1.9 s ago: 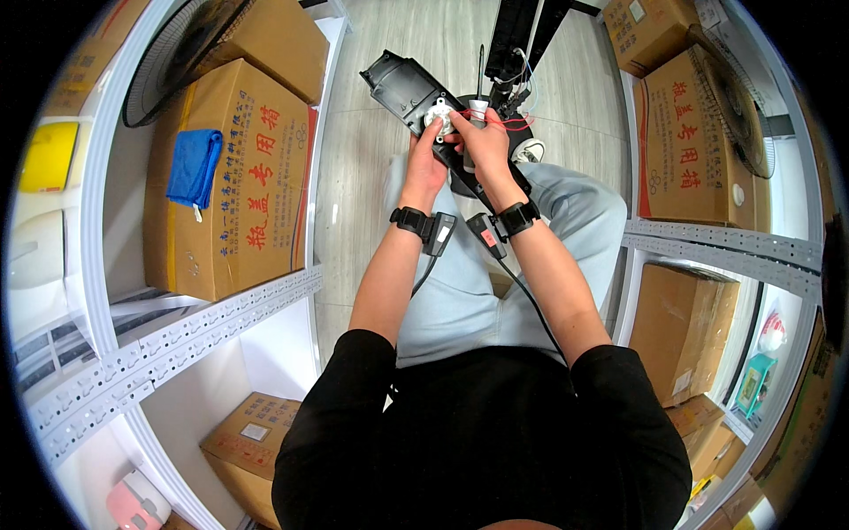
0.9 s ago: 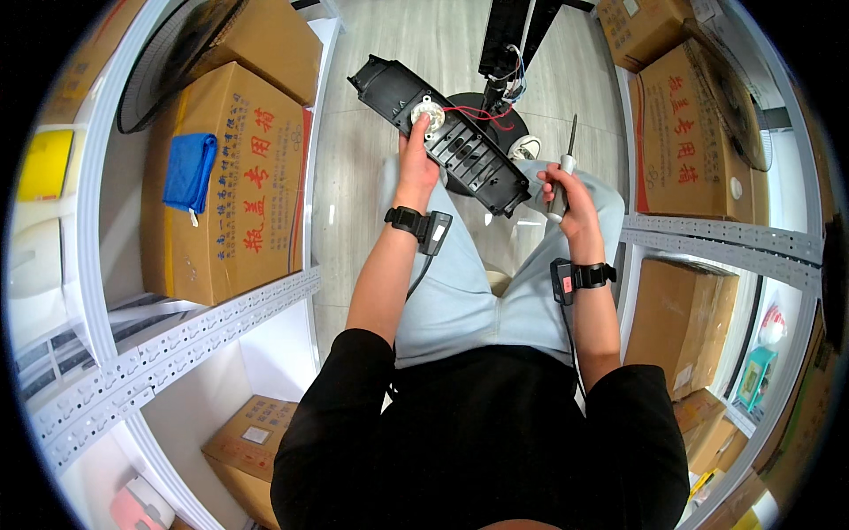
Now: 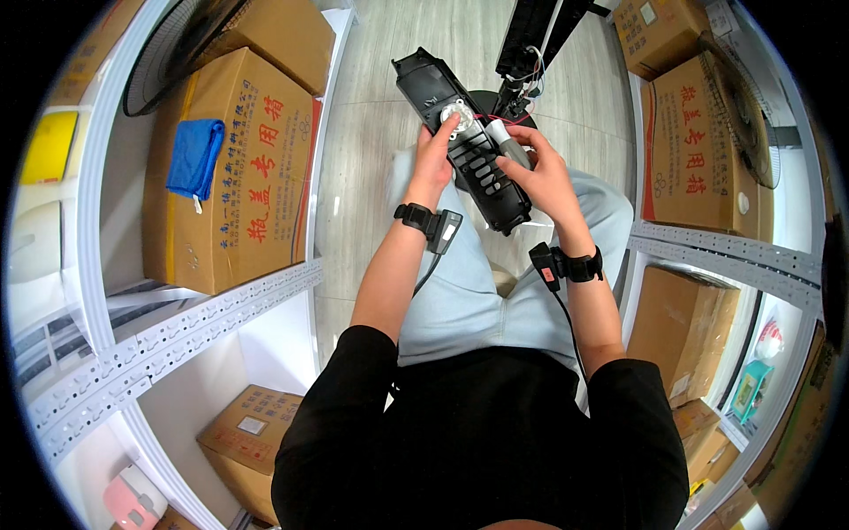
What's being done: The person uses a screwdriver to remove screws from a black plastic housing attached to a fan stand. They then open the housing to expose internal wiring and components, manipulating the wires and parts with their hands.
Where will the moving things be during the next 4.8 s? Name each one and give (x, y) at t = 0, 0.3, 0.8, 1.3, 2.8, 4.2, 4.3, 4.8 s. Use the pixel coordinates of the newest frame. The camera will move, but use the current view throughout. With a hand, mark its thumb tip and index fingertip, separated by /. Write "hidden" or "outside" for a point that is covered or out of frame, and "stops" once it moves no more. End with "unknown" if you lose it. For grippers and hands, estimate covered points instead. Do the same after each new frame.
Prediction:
gray and white screwdriver: (503, 138) (504, 132) (503, 120) (502, 116) (511, 125) (527, 146) (528, 147) (535, 140)
left hand: (453, 115)/(452, 105) (456, 115)/(456, 105) (459, 114)/(458, 105) (458, 115)/(459, 105) (454, 114)/(418, 92) (450, 114)/(458, 111) (450, 114)/(458, 111) (455, 116)/(465, 112)
right hand: (501, 160)/(510, 132) (510, 155)/(512, 127) (509, 132)/(512, 115) (510, 129)/(512, 111) (525, 141)/(524, 122) (550, 165)/(542, 143) (551, 167)/(544, 144) (558, 161)/(562, 142)

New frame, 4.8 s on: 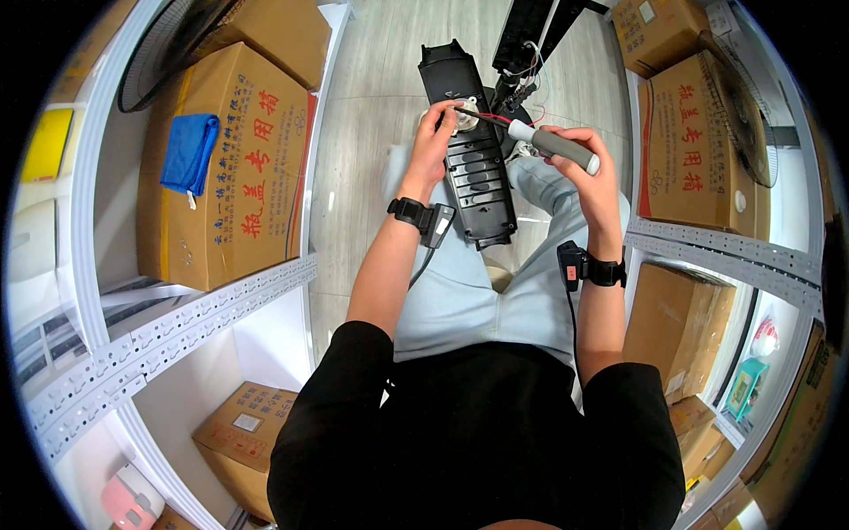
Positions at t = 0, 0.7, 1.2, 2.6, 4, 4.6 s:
black plastic housing: (470, 146) (464, 137) (466, 135) (464, 134) (460, 134) (457, 131)
gray and white screwdriver: (532, 135) (522, 151) (504, 144) (479, 116) (484, 117) (477, 119)
left hand: (451, 110)/(461, 107) (446, 108)/(451, 92) (449, 110)/(455, 93) (445, 116)/(453, 90) (442, 114)/(447, 87) (443, 109)/(414, 79)
right hand: (555, 156)/(559, 137) (541, 168)/(549, 146) (521, 160)/(529, 135) (476, 125)/(485, 86) (494, 119)/(511, 89) (482, 127)/(497, 96)

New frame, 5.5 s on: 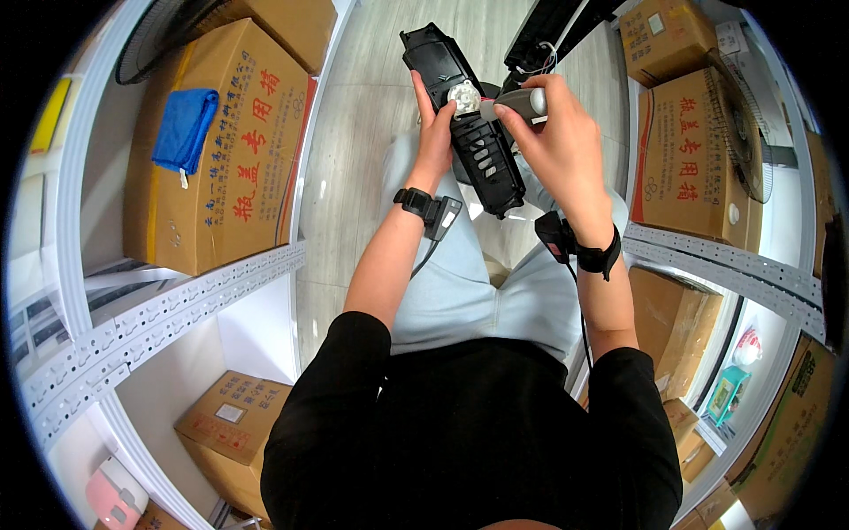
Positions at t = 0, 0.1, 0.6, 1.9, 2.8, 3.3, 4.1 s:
gray and white screwdriver: (501, 107) (502, 108) (504, 105) (509, 85) (514, 83) (512, 87) (529, 90)
left hand: (455, 102)/(412, 71) (455, 101)/(413, 71) (455, 101)/(413, 71) (474, 109)/(421, 71) (473, 106)/(434, 69) (471, 106)/(461, 89) (461, 100)/(457, 88)
right hand: (505, 111)/(532, 88) (501, 111)/(530, 88) (496, 108)/(533, 89) (514, 92)/(541, 75) (520, 91)/(547, 74) (516, 95)/(543, 78) (541, 100)/(570, 88)

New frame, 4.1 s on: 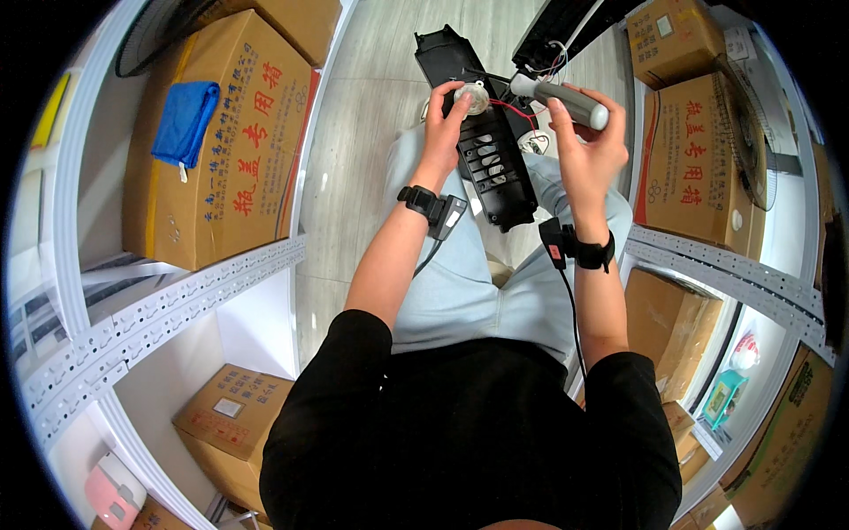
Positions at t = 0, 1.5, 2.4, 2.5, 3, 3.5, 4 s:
gray and white screwdriver: (539, 90) (562, 103) (549, 103) (549, 103) (535, 90) (533, 76) (536, 78)
left hand: (468, 97)/(463, 85) (482, 108)/(464, 82) (488, 114)/(462, 85) (489, 114)/(463, 86) (494, 116)/(469, 87) (479, 105)/(466, 83) (479, 105)/(456, 82)
right hand: (550, 100)/(580, 90) (576, 119)/(599, 102) (561, 116)/(586, 99) (560, 116)/(585, 98) (542, 101)/(563, 75) (539, 80)/(555, 46) (545, 78)/(558, 44)

